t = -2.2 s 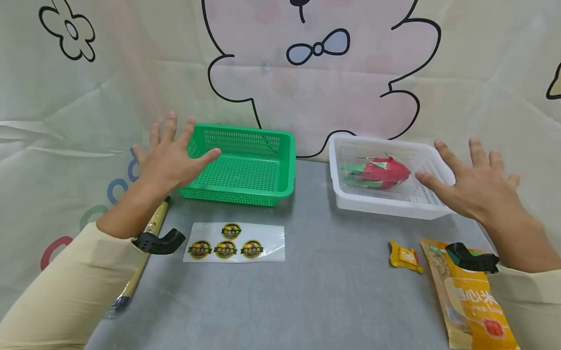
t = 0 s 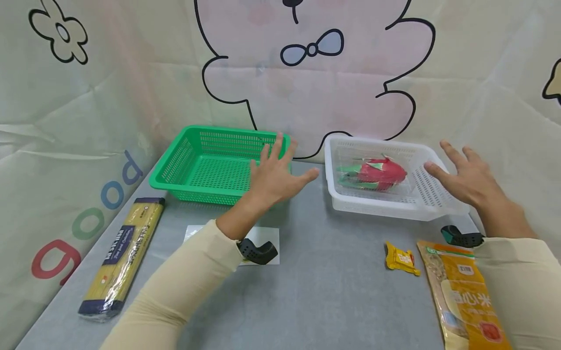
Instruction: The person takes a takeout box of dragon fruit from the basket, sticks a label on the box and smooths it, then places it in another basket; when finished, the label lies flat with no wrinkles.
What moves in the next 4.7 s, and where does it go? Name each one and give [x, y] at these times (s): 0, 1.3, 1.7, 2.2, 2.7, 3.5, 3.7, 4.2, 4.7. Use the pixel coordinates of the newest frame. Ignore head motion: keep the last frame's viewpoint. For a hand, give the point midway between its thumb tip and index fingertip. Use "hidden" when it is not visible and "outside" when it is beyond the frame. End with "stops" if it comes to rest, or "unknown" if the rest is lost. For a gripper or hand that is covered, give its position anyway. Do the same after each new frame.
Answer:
left hand: [311, 152] [348, 177] [349, 178] [351, 181] stops
right hand: [445, 153] [431, 159] [428, 158] [421, 161] [411, 164] [401, 164] [404, 162] [412, 155] [421, 154]

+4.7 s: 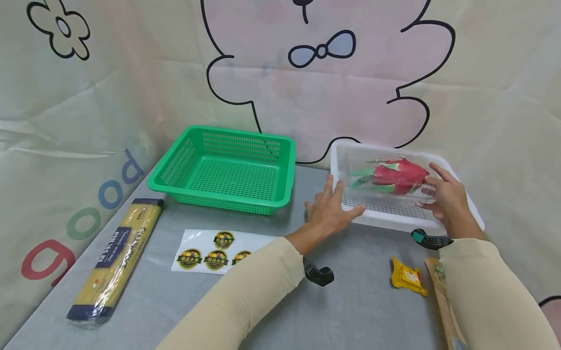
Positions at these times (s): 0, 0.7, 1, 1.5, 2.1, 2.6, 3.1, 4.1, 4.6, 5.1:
clear plastic box with dragon fruit: [391, 176] [405, 171] [410, 170] [417, 170] [420, 180] [409, 192] [395, 209] [359, 242] [347, 258] [341, 267]
left hand: [358, 193] [357, 192] [357, 192] [362, 179] [365, 162] [358, 169] [345, 187] [312, 224] [303, 244] [299, 253]
right hand: [434, 165] [451, 162] [460, 160] [473, 161] [481, 167] [477, 180] [464, 205] [424, 245] [410, 263] [400, 273]

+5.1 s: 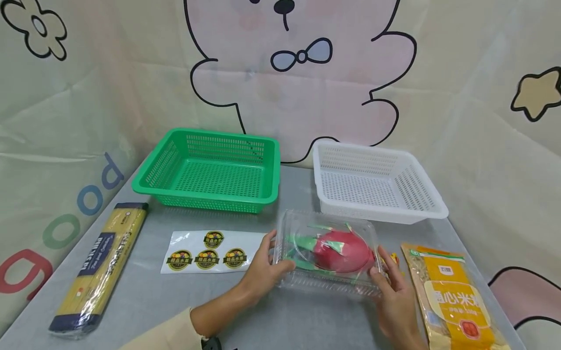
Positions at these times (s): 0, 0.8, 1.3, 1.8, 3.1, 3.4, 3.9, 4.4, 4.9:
left hand: [289, 245] [286, 251] [286, 251] [285, 252] [285, 253] [285, 253] [285, 253] [285, 251] [276, 241]
right hand: [381, 256] [375, 257] [383, 258] [391, 242] [365, 221] [355, 223] [350, 229] stops

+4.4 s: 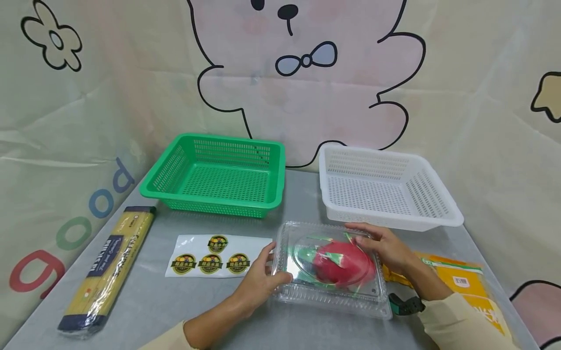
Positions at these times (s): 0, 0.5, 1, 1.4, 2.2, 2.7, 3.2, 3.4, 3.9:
left hand: [288, 258] [277, 247] [255, 235] [235, 228] [216, 227] [214, 234] [213, 236] [211, 236] [208, 233]

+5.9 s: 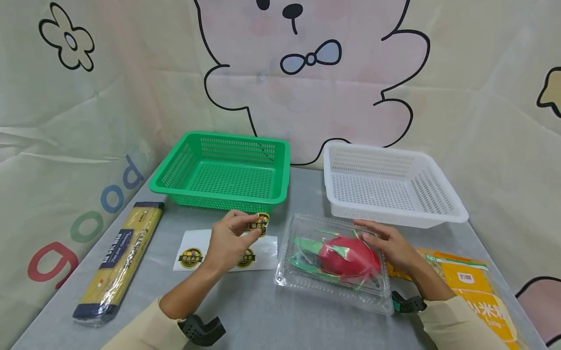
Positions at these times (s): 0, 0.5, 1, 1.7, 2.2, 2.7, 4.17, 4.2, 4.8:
round black and gold sticker: [259, 224] [291, 224] [314, 224] [334, 236] [334, 239] stops
left hand: [263, 226] [295, 227] [319, 227] [339, 237] [341, 241] [340, 243] [333, 234] [333, 235] [331, 240]

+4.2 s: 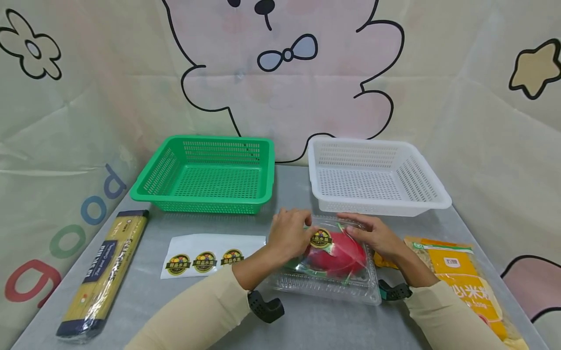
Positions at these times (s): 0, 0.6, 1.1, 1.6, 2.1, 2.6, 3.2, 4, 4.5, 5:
left hand: [319, 230] [318, 236] [328, 233] [330, 228] [320, 215] [292, 197] [260, 182] [202, 167] [179, 164] [157, 166]

